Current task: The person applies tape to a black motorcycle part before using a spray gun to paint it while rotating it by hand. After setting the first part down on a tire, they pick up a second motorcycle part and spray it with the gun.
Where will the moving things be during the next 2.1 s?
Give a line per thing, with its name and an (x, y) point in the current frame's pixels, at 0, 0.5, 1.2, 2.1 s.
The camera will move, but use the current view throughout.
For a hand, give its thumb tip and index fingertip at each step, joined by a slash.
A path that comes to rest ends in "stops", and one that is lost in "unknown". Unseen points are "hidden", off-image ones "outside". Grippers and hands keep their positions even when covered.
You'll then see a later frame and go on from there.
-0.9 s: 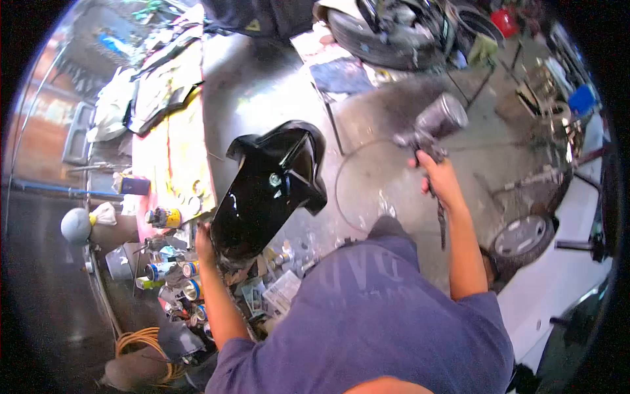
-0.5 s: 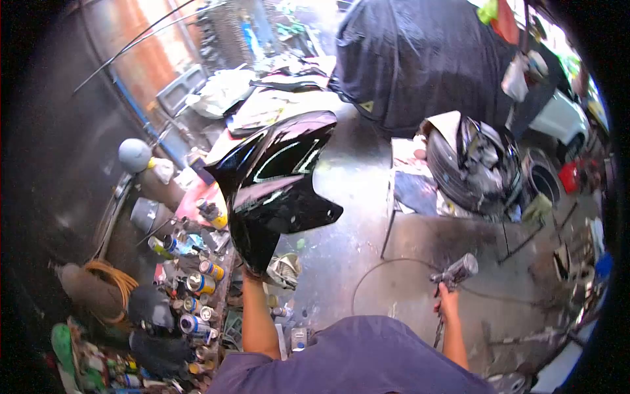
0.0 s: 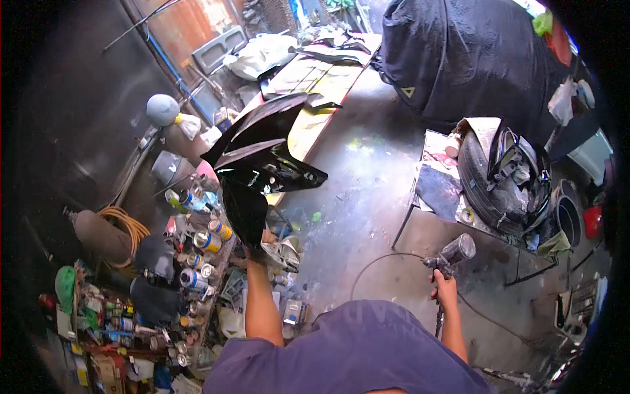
glossy black motorcycle fender: (258, 167) (222, 179) (158, 121) (205, 98)
metal paint spray gun: (447, 260) (429, 256) (378, 208) (360, 147)
left hand: (247, 230)/(254, 238) (237, 245)/(242, 254) (180, 181)/(187, 185) (198, 118)/(203, 112)
right hand: (436, 272)/(434, 275) (423, 269)/(422, 278) (373, 221)/(374, 229) (357, 154)/(358, 163)

